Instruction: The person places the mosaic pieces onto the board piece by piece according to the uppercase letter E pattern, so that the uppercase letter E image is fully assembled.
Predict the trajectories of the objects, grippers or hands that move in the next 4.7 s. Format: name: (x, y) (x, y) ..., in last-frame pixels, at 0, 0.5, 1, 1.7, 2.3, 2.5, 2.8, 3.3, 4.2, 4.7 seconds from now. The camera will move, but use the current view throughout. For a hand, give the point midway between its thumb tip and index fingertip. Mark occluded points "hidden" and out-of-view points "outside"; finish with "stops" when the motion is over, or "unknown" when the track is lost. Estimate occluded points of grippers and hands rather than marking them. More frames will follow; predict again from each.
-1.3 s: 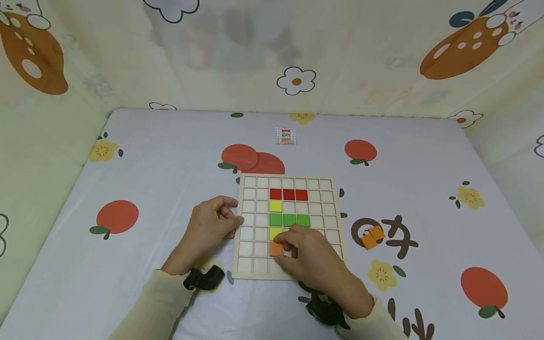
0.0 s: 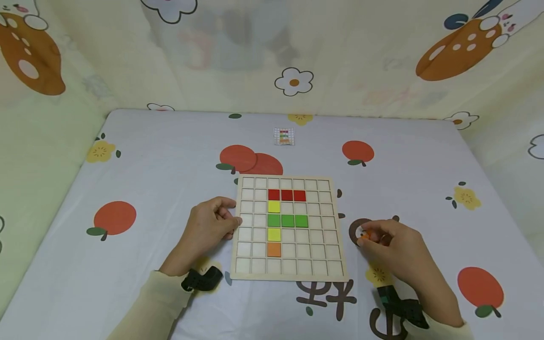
orange square tile: (366, 237) (366, 241) (359, 244) (350, 242) (353, 241) (349, 237) (326, 237) (298, 243) (292, 248) (290, 249)
right hand: (364, 234) (370, 239) (365, 244) (355, 239) (358, 240) (353, 238) (334, 238) (306, 244) (301, 249) (300, 250)

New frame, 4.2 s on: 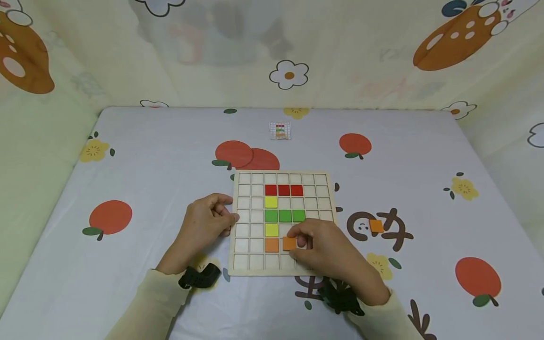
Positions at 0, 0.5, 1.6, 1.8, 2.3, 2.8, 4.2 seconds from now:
right hand: (299, 245) (298, 245) (296, 245) (296, 245) (296, 245) (296, 244) (375, 221)

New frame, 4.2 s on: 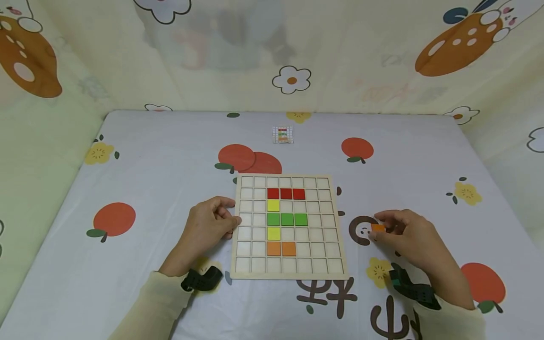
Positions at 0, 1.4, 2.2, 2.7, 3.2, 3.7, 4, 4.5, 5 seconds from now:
orange square tile: (378, 229) (360, 231) (357, 233) (355, 231) (352, 231) (344, 230) (329, 237) (310, 246) (306, 248)
right hand: (377, 225) (366, 230) (363, 231) (361, 226) (358, 229) (350, 230) (335, 237) (318, 246) (315, 248)

